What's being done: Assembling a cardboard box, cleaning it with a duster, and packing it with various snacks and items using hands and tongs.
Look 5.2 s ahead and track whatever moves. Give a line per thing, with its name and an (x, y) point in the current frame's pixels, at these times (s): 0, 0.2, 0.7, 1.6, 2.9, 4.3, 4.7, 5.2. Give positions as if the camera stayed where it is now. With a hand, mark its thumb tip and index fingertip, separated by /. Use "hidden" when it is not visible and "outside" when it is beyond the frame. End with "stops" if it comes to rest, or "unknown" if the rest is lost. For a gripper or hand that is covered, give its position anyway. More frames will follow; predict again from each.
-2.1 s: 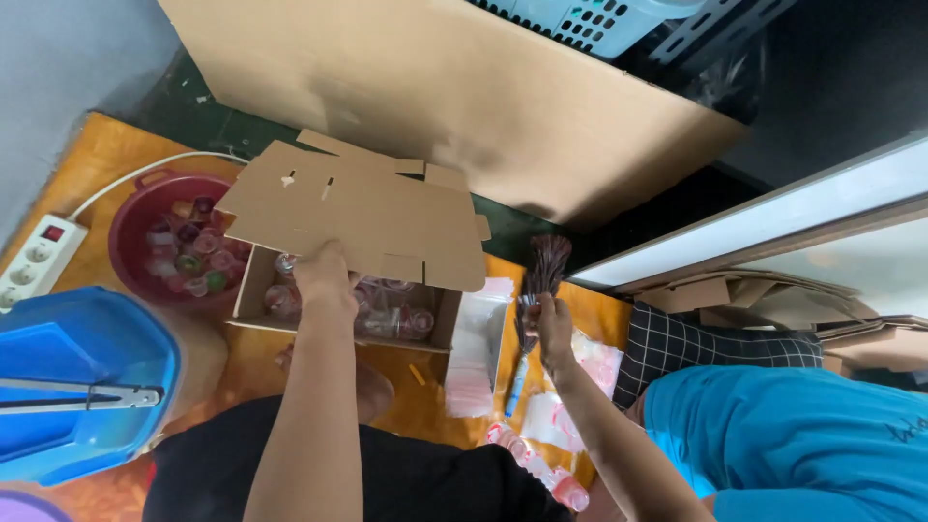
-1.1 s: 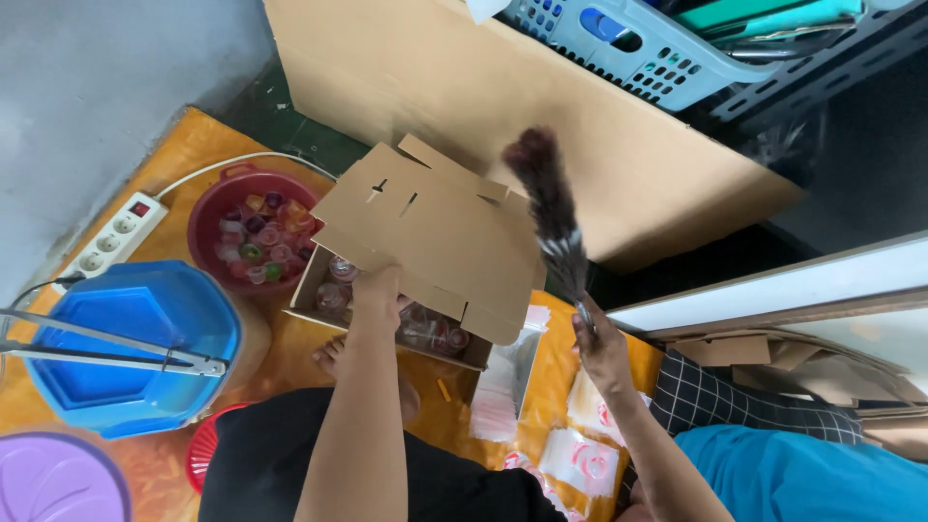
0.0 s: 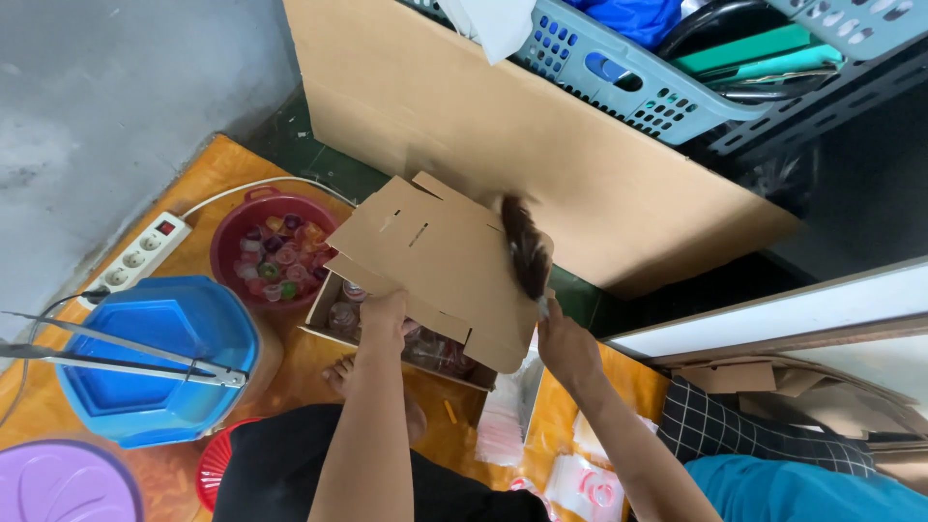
brown folding cardboard box: (439, 268) (444, 263) (429, 270) (480, 254) (418, 282) (411, 270) (413, 267) (432, 245)
feather duster with blue handle: (528, 261) (421, 293) (521, 258) (670, 253) (456, 275) (493, 277) (586, 309) (581, 359)
left hand: (403, 291)/(389, 291) (402, 294)/(386, 299) (386, 291)/(357, 288) (430, 281)/(411, 227) (396, 286)/(385, 292) (381, 333)/(386, 331) (384, 279)/(373, 275) (329, 238)/(332, 218)
right hand: (546, 322)/(548, 304) (509, 354)/(499, 326) (537, 317)/(546, 305) (594, 310)/(608, 316) (517, 348)/(518, 326) (543, 368)/(547, 338) (579, 375)/(578, 375) (543, 361)/(568, 337)

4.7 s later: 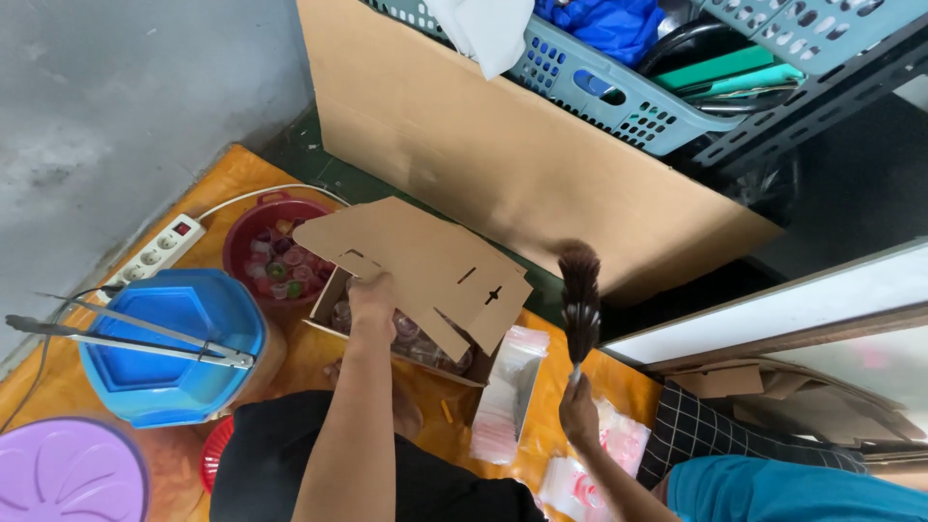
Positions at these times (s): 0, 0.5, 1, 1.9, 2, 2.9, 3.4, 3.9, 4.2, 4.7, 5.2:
brown folding cardboard box: (413, 268) (430, 236) (137, 411) outside outside outside outside outside outside outside outside
feather duster with blue handle: (580, 316) (575, 362) hidden hidden hidden hidden hidden hidden hidden hidden hidden
left hand: (386, 278)/(376, 276) (338, 226)/(341, 211) outside outside outside outside outside outside outside outside outside
right hand: (573, 380)/(573, 380) (537, 363)/(562, 342) (369, 227)/(384, 171) outside outside outside outside outside outside outside outside

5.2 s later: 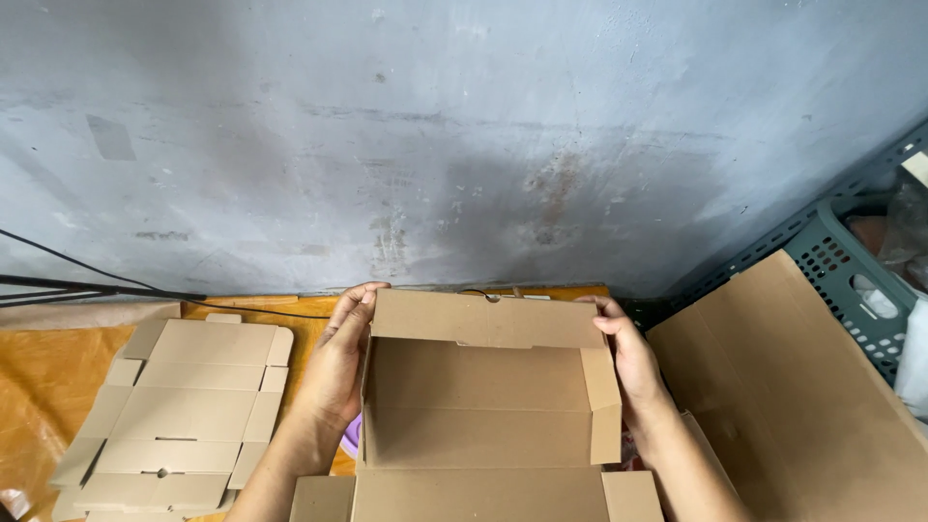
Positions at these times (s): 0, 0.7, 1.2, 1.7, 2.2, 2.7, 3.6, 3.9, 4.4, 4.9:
brown folding cardboard box: (486, 406) (492, 443) (502, 437) (479, 303) (569, 354) (429, 223) (488, 272) (479, 278) (481, 282) (489, 281)
left hand: (369, 298)/(381, 287) (418, 378)/(419, 344) (447, 358)/(448, 355) (389, 287)/(390, 304) (486, 341)/(480, 296) (361, 286)/(340, 287) (317, 259)/(338, 238) (353, 270)/(376, 260) (367, 272)/(390, 275) (367, 278)/(371, 277)
right hand: (596, 319)/(575, 295) (557, 347)/(555, 335) (543, 346)/(540, 311) (528, 354)/(532, 316) (512, 353)/(509, 295) (516, 359)/(528, 340) (608, 301)/(594, 276) (600, 298)/(583, 285) (603, 285)/(587, 284) (603, 284)/(593, 285)

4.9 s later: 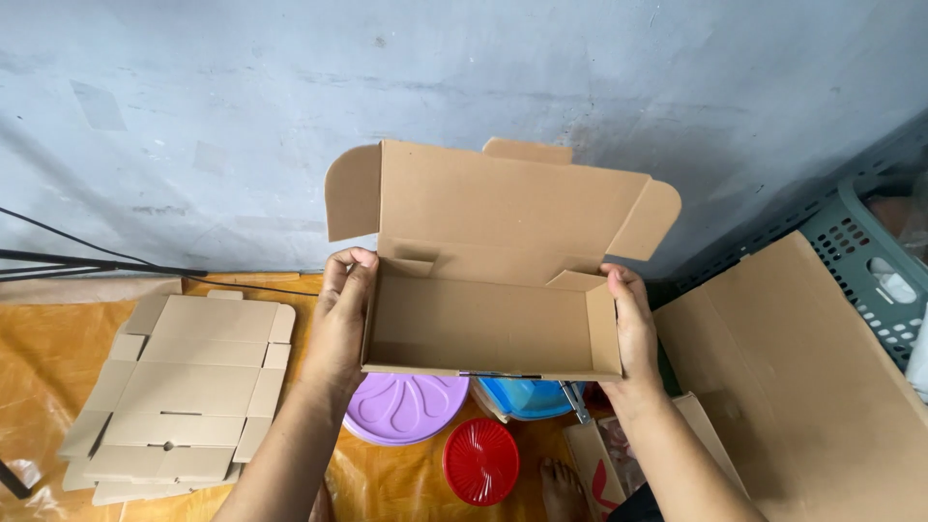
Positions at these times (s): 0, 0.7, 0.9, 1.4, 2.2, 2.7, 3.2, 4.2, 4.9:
brown folding cardboard box: (496, 264) (489, 285) (486, 282) (488, 286) (500, 293) (500, 315) (494, 315) (483, 328) (485, 333)
left hand: (368, 259)/(372, 259) (371, 258)/(379, 261) (370, 260)/(378, 262) (302, 252)/(378, 254) (376, 275)/(384, 248) (364, 256)/(382, 254) (374, 276)/(384, 253) (399, 292)/(406, 278) (405, 286)/(406, 278)
right hand: (616, 268)/(604, 269) (655, 271)/(598, 283) (635, 276)/(591, 272) (613, 286)/(591, 285) (602, 292)/(593, 283) (601, 287)/(584, 278) (600, 295)/(585, 275) (589, 300)/(582, 279) (563, 291)/(553, 280)

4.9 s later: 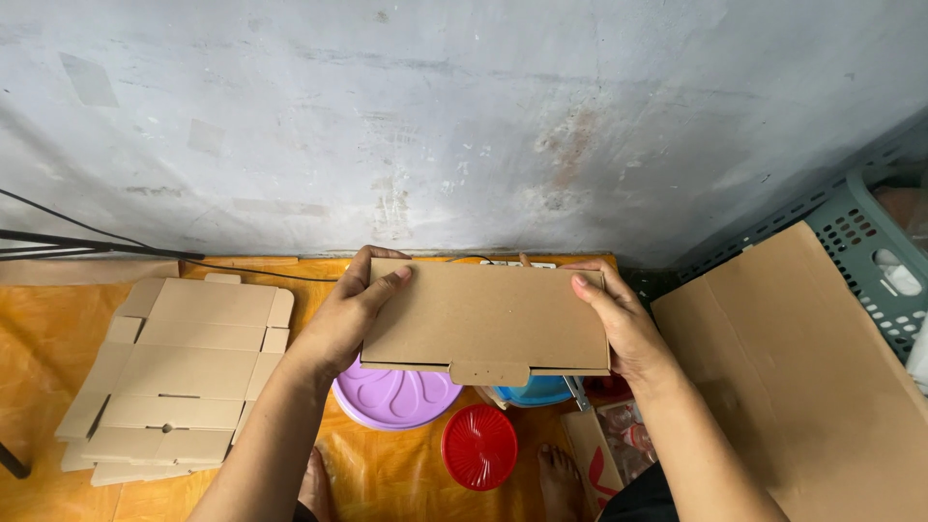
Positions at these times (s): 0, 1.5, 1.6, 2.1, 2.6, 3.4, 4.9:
brown folding cardboard box: (487, 319) (516, 314) (518, 315) (469, 277) (494, 287) (556, 325) (557, 330)
metal tongs: (574, 389) (574, 389) (574, 389) (558, 345) (618, 281) (626, 275) (717, 235)
left hand: (406, 271)/(408, 262) (409, 265)/(427, 256) (417, 262)/(433, 262) (378, 241)/(390, 257) (413, 247)/(417, 265) (489, 286)/(488, 297) (418, 297)/(414, 309)
right hand: (567, 277)/(557, 266) (618, 265)/(595, 266) (621, 263)/(597, 268) (542, 350)/(570, 335) (608, 320)/(621, 329) (621, 332)/(628, 317) (709, 286)/(695, 291)

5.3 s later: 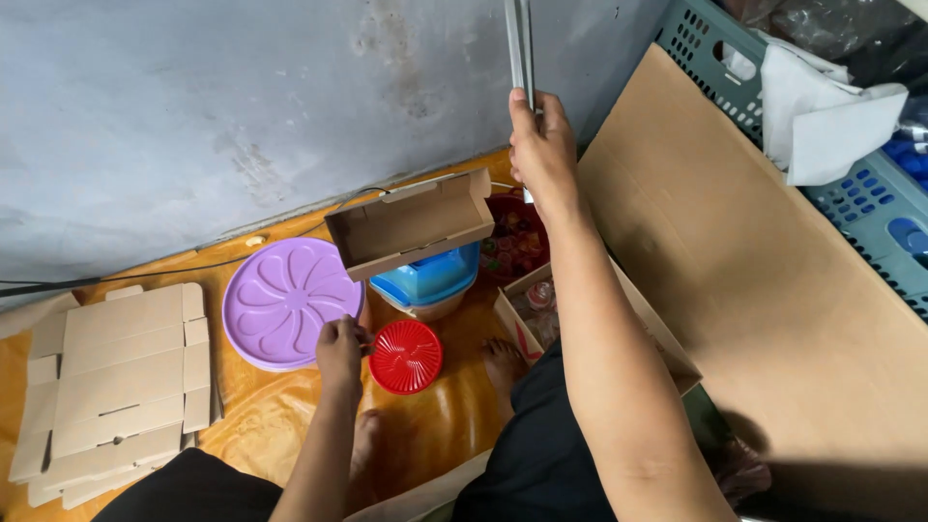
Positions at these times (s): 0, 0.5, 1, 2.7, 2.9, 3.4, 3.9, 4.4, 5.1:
metal tongs: (521, 58) (289, 193) (277, 289) (306, 296) stops
clear plastic drink cup: hidden hidden hidden (601, 363) (601, 363) (614, 357) (610, 354) (636, 345) (504, 244)
left hand: (344, 318)/(356, 326) (399, 358)/(410, 377) (394, 408)/(393, 419) (409, 429)/(415, 422) (391, 445)/(397, 436) (398, 418)/(403, 404) (404, 404)/(407, 409) (409, 445)/(407, 414) (435, 293)/(434, 278)
right hand: (518, 92)/(513, 101) (345, 243)/(361, 222) (303, 319)/(325, 307) (606, 347)/(609, 343) (624, 342)/(625, 340) (609, 361)/(618, 355) (597, 364)/(616, 348) (662, 344)/(658, 335) (537, 248)/(529, 218)

